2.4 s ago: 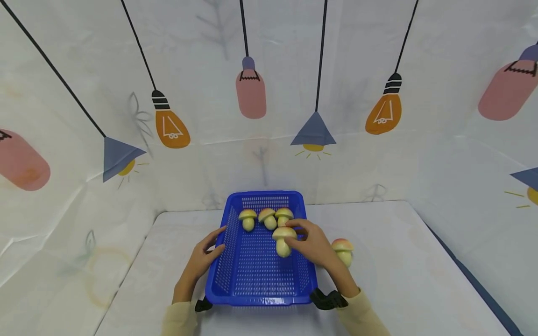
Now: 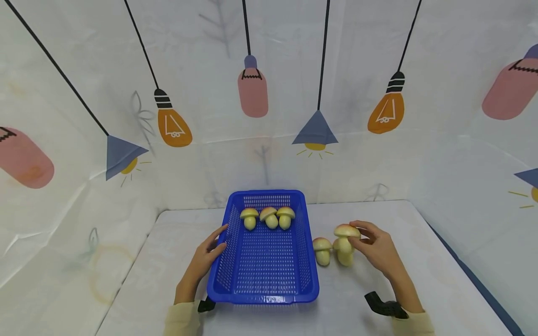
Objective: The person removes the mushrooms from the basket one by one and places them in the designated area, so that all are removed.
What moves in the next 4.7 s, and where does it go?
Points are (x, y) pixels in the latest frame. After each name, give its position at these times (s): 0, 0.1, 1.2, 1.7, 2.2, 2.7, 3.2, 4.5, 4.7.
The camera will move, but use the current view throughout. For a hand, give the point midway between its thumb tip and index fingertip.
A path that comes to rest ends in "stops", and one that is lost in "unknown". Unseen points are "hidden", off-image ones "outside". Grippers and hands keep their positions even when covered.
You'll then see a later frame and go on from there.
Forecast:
yellow toy mushroom with reddish cap: (346, 237) (350, 237) (369, 248) (370, 253) stops
right hand: (352, 233) (356, 234) (376, 244) (376, 249) (374, 250) (373, 250) (373, 249) (366, 237) (354, 236)

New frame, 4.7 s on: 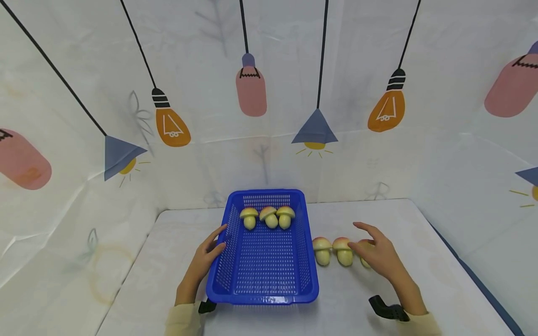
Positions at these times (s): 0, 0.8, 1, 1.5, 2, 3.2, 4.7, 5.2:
right hand: (354, 235) (327, 237) (321, 236) (309, 233) (302, 229) (287, 215) (275, 214) (275, 218)

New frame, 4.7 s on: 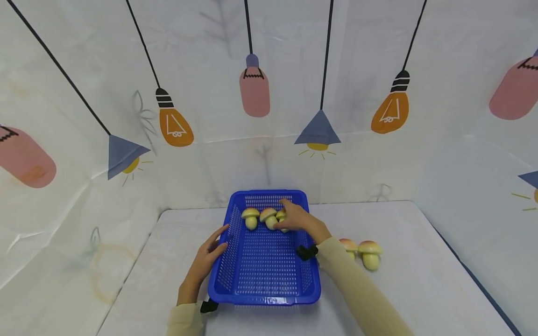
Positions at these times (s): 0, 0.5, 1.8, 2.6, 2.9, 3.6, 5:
yellow toy mushroom with reddish cap: (283, 219) (281, 223) (279, 232) (278, 230) (278, 227) (282, 226) (299, 232)
right hand: (277, 215) (277, 219) (275, 232) (275, 230) (275, 226) (280, 224) (300, 230)

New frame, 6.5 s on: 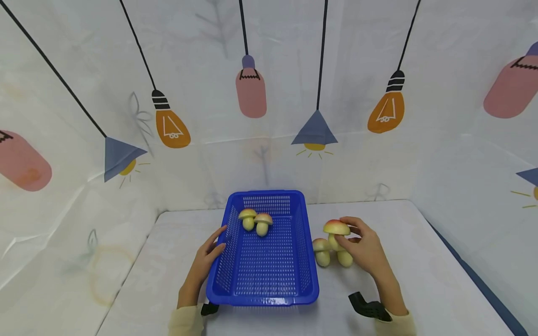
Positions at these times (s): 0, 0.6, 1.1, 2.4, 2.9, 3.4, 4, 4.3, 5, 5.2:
yellow toy mushroom with reddish cap: (336, 233) (353, 234) (364, 236) (398, 251) (397, 261) (395, 259) stops
right hand: (340, 230) (358, 231) (369, 234) (404, 250) (403, 257) (401, 254) (400, 251) (399, 251) (399, 246) (396, 242)

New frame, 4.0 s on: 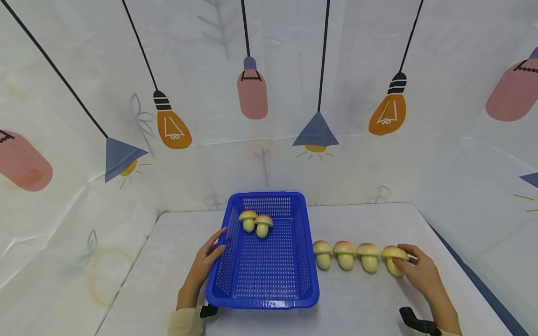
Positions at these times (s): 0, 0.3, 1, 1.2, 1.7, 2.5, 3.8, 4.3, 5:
right hand: (401, 255) (400, 255) (401, 250) (397, 245) (371, 231) (327, 218) (275, 216) (267, 215) (265, 215)

